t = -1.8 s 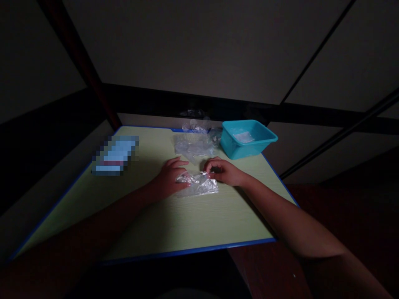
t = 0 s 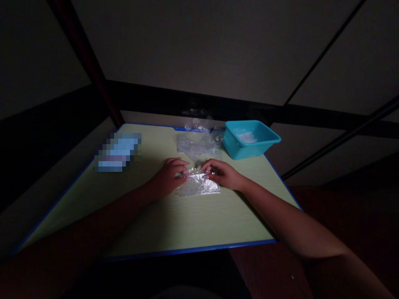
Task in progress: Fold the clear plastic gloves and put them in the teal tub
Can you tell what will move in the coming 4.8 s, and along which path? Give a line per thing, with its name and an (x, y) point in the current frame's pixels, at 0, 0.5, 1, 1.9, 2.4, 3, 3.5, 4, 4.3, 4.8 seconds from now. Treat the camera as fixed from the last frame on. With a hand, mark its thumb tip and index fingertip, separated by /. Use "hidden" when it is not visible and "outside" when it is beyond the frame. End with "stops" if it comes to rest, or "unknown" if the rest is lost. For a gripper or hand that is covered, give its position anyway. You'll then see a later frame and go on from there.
left hand: (187, 177)/(187, 178) (187, 177)/(186, 179) (189, 174)/(188, 181) (192, 185)/(198, 171) (190, 178)/(185, 181) (196, 179)/(197, 177) (189, 180)/(186, 182) (191, 179)/(186, 183) (188, 180)/(184, 182) (185, 181)/(182, 182)
right hand: (204, 177)/(202, 172) (204, 177)/(201, 174) (204, 177)/(203, 178) (203, 178)/(205, 180) stops

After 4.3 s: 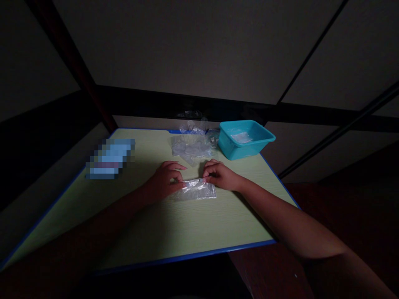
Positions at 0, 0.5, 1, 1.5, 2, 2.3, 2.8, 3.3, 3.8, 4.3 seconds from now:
left hand: (184, 184)/(180, 186) (181, 185)/(178, 186) (181, 183)/(177, 185) (180, 179)/(175, 183) (186, 189)/(190, 186) (183, 182)/(184, 181) (182, 185)/(182, 180) (181, 185)/(180, 182) (182, 185)/(179, 183) (178, 181)/(175, 182)
right hand: (200, 181)/(203, 182) (200, 182)/(203, 182) (204, 181)/(205, 181) (198, 188)/(200, 187) (199, 191)/(199, 187) (201, 185)/(200, 183) (200, 182)/(198, 178) stops

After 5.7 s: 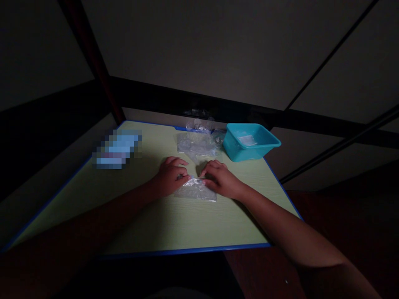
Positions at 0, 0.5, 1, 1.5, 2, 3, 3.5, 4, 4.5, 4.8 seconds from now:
left hand: (189, 177)/(183, 181) (185, 174)/(179, 179) (192, 189)/(197, 186) (187, 184)/(197, 177) (190, 204)/(203, 186) (190, 196)/(199, 184) (188, 197)/(195, 194) stops
right hand: (202, 182)/(201, 178) (202, 186)/(199, 186) (203, 186)/(198, 185) (207, 188)/(208, 189) (205, 201)/(212, 197) (217, 186)/(217, 189) (216, 178)/(220, 179) (214, 179)/(220, 182) (214, 182)/(218, 183) (212, 184)/(216, 179)

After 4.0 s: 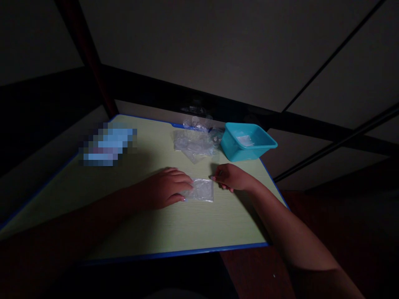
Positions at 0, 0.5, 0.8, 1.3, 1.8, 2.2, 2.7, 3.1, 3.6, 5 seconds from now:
left hand: (185, 198)/(193, 192) (185, 198)/(193, 192) (185, 197)/(193, 192) (185, 198)/(194, 192) (184, 197)/(194, 192) (184, 197)/(193, 191) (190, 203)/(200, 188) (190, 204)/(199, 190) (192, 203)/(200, 190) (192, 210)/(199, 194)
right hand: (211, 178)/(217, 181) (210, 182)/(215, 183) (209, 184)/(213, 178) (207, 185)/(215, 180) (208, 192)/(205, 182) (210, 179)/(210, 171) (207, 175)/(208, 167) (209, 182)/(208, 168) (209, 183)/(207, 169) (209, 179)/(209, 166)

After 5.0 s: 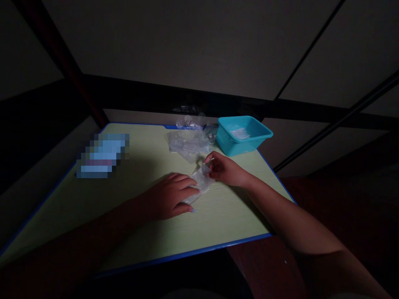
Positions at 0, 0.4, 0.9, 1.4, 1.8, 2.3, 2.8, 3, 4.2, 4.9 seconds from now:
clear plastic glove: (199, 183) (198, 182) (197, 183) (196, 184) (192, 187) (192, 188) (190, 192) (188, 191) (190, 194) (191, 194)
left hand: (194, 211)/(200, 194) (194, 210)/(200, 194) (193, 209)/(195, 196) (193, 209)/(197, 196) (193, 209)/(198, 194) (194, 209)/(198, 195) (191, 208)/(200, 192) (187, 180)/(185, 189) (183, 194)/(185, 190) (183, 193)/(184, 190)
right hand: (207, 178)/(207, 164) (205, 178)/(205, 165) (205, 178)/(206, 166) (201, 179)/(204, 167) (196, 191)/(195, 177) (200, 197)/(194, 168) (197, 193)/(191, 172) (200, 193)/(191, 172) (200, 194)/(185, 176) (204, 193)/(191, 187)

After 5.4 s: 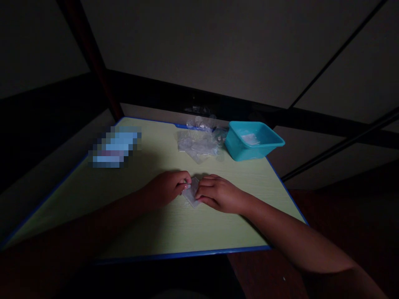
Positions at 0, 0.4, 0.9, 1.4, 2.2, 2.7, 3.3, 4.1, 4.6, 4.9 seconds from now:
left hand: (187, 186)/(189, 187) (187, 181)/(192, 182) (192, 203)/(200, 193) (189, 192)/(198, 178) (194, 206)/(198, 167) (189, 186)/(199, 165) (184, 176)/(196, 162) (183, 174)/(195, 162) (180, 169)/(193, 158) (179, 169)/(192, 158)
right hand: (196, 202)/(196, 201) (196, 202)/(195, 201) (199, 210)/(199, 207) (203, 215)/(199, 206) (197, 227)/(186, 192) (193, 215)/(183, 186) (191, 212)/(182, 183) (188, 208)/(182, 176) (186, 212)/(178, 183) (186, 217)/(177, 185)

